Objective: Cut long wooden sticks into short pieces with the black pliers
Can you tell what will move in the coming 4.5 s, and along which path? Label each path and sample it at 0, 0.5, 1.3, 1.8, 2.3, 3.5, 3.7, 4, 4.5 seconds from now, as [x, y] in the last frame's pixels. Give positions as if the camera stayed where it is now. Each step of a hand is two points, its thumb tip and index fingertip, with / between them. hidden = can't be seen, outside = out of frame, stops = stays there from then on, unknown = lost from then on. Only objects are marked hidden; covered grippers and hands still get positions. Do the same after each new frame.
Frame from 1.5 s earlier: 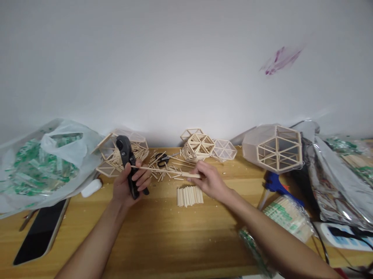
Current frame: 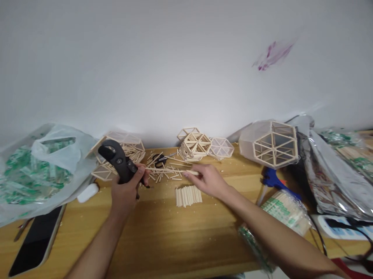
black pliers: [121, 163] [67, 160] [121, 166] [154, 170] [163, 171] [175, 173] [175, 174] stops
long wooden stick: [169, 170] [142, 151] [170, 167] [191, 168] [187, 166] [186, 171] [186, 171] [185, 172] [187, 175]
short flat wooden stick: [192, 173] [201, 163] hidden hidden hidden [213, 171] stops
left hand: [146, 168]/[143, 167] [116, 161]/[114, 166] [144, 165]/[142, 173] [166, 176]/[164, 185] [164, 176]/[161, 171] [168, 180]/[166, 185] [169, 179]/[165, 186] [169, 178]/[164, 187] [168, 181]/[165, 180]
right hand: [184, 173]/[194, 181] [190, 167]/[198, 175] [190, 166]/[188, 165] [197, 160]/[194, 162] [189, 170]/[182, 169] [184, 170]/[184, 178] [184, 170]/[186, 179] [183, 171]/[185, 180] [184, 172]/[184, 183]

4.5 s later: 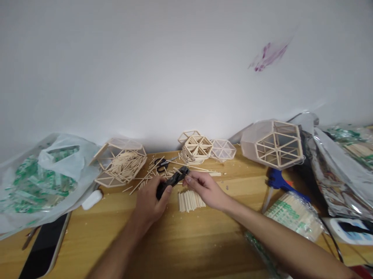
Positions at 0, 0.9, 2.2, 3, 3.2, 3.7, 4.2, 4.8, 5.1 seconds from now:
black pliers: [174, 180] [173, 188] [172, 182] [173, 180] [173, 182] [172, 189] [173, 184] [166, 175] [162, 176]
long wooden stick: [188, 179] [193, 195] [196, 195] [187, 181] [187, 183] [196, 201] [200, 199] [199, 199] [196, 197]
left hand: [169, 186]/[167, 185] [169, 192]/[170, 189] [169, 186]/[165, 194] [169, 189]/[165, 193] [169, 190]/[166, 194] [166, 196]/[167, 194] [168, 189]/[165, 199] [163, 182]/[158, 196] [164, 185]/[160, 195]
right hand: [185, 177]/[186, 188] [184, 188]/[194, 198] [184, 181]/[189, 191] [184, 178]/[188, 190] [185, 179]/[191, 192] [183, 190]/[193, 200] [184, 185]/[193, 190] [187, 177]/[184, 178] [188, 179]/[185, 179]

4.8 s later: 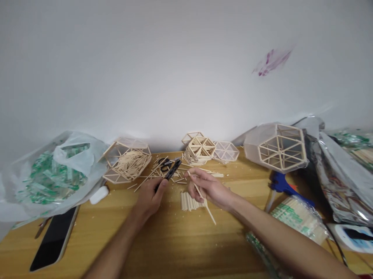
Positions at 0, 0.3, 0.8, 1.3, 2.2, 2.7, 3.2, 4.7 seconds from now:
black pliers: [170, 174] [166, 175] [169, 176] [178, 180] [178, 181] [167, 174] [140, 167] [128, 166]
long wooden stick: [202, 198] [199, 196] [204, 193] [195, 183] [195, 182] [198, 200] [173, 172] [171, 176]
short flat wooden stick: [217, 175] [217, 175] [217, 175] [217, 175] [217, 175] [217, 175] hidden [191, 179]
left hand: [167, 180]/[162, 193] [168, 183]/[164, 193] [170, 183]/[165, 187] [176, 187]/[168, 185] [176, 187]/[168, 186] [172, 181]/[167, 189] [156, 176]/[155, 172] [149, 170]/[147, 174]
right hand: [191, 176]/[188, 177] [191, 178]/[189, 178] [191, 175]/[186, 171] [190, 176]/[192, 182] [190, 176]/[191, 183] [191, 175]/[189, 171] [193, 170]/[196, 171] [189, 181]/[185, 179]

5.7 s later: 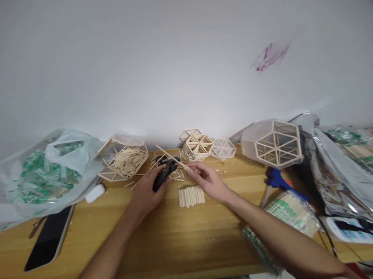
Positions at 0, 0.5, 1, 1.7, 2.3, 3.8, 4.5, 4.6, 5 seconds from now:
black pliers: [165, 174] [172, 176] [174, 177] [174, 178] [174, 177] [166, 172] [176, 177] [176, 177] [174, 182]
long wooden stick: [174, 159] [172, 163] [172, 163] [171, 164] [172, 163] [164, 157] [173, 162] [173, 162] [169, 166]
left hand: [167, 179]/[165, 166] [170, 183]/[173, 165] [171, 185]/[175, 167] [171, 186]/[175, 168] [171, 185]/[173, 168] [164, 177]/[161, 182] [174, 182]/[169, 189] [174, 183]/[169, 189] [171, 186]/[171, 185]
right hand: [188, 171]/[185, 169] [186, 174]/[184, 178] [188, 175]/[189, 187] [187, 175]/[191, 186] [186, 175]/[188, 185] [190, 174]/[188, 172] [187, 174]/[186, 181] [187, 174]/[189, 184] [186, 179]/[190, 190]

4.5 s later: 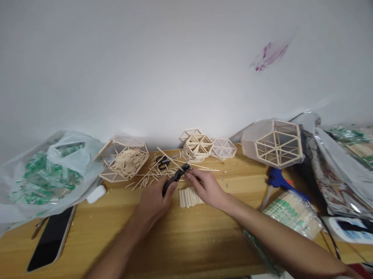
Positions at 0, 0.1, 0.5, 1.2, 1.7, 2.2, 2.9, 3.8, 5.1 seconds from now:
black pliers: [176, 177] [176, 178] [175, 182] [176, 183] [181, 190] [159, 173] [145, 169] [144, 169] [136, 167]
long wooden stick: [173, 162] [173, 162] [169, 167] [177, 168] [186, 173] [181, 189] [165, 189] [165, 189] [168, 174]
left hand: [174, 182]/[170, 189] [174, 183]/[170, 189] [172, 187]/[171, 185] [173, 187]/[168, 191] [178, 192]/[169, 198] [169, 179]/[169, 182] [160, 173]/[157, 179] [158, 172]/[156, 176] [152, 168]/[154, 170]
right hand: [187, 174]/[186, 181] [187, 175]/[189, 184] [186, 179]/[190, 190] [190, 179]/[185, 179] [187, 179]/[188, 182] [178, 196]/[182, 197] [192, 188]/[198, 187] [188, 187]/[196, 190] [184, 180]/[182, 178]

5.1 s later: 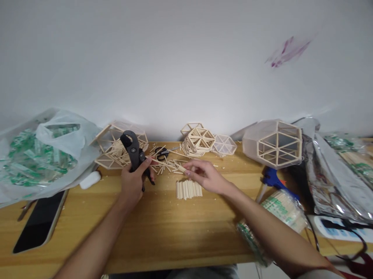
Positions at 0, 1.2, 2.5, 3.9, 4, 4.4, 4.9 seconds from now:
black pliers: [135, 155] [146, 155] [157, 159] [172, 169] stops
long wooden stick: [168, 165] [173, 169] [180, 155] [179, 161] stops
short flat wooden stick: [182, 169] [181, 172] [186, 161] [186, 168] stops
left hand: [152, 158]/[154, 160] [159, 162]/[158, 164] [160, 166]/[156, 155] [170, 176]/[175, 163] [170, 176]/[175, 164] [170, 176]/[174, 165] [168, 175]/[170, 164]
right hand: [184, 172]/[182, 170] [182, 175]/[180, 173] [188, 165]/[184, 167] [187, 169]/[192, 181] stops

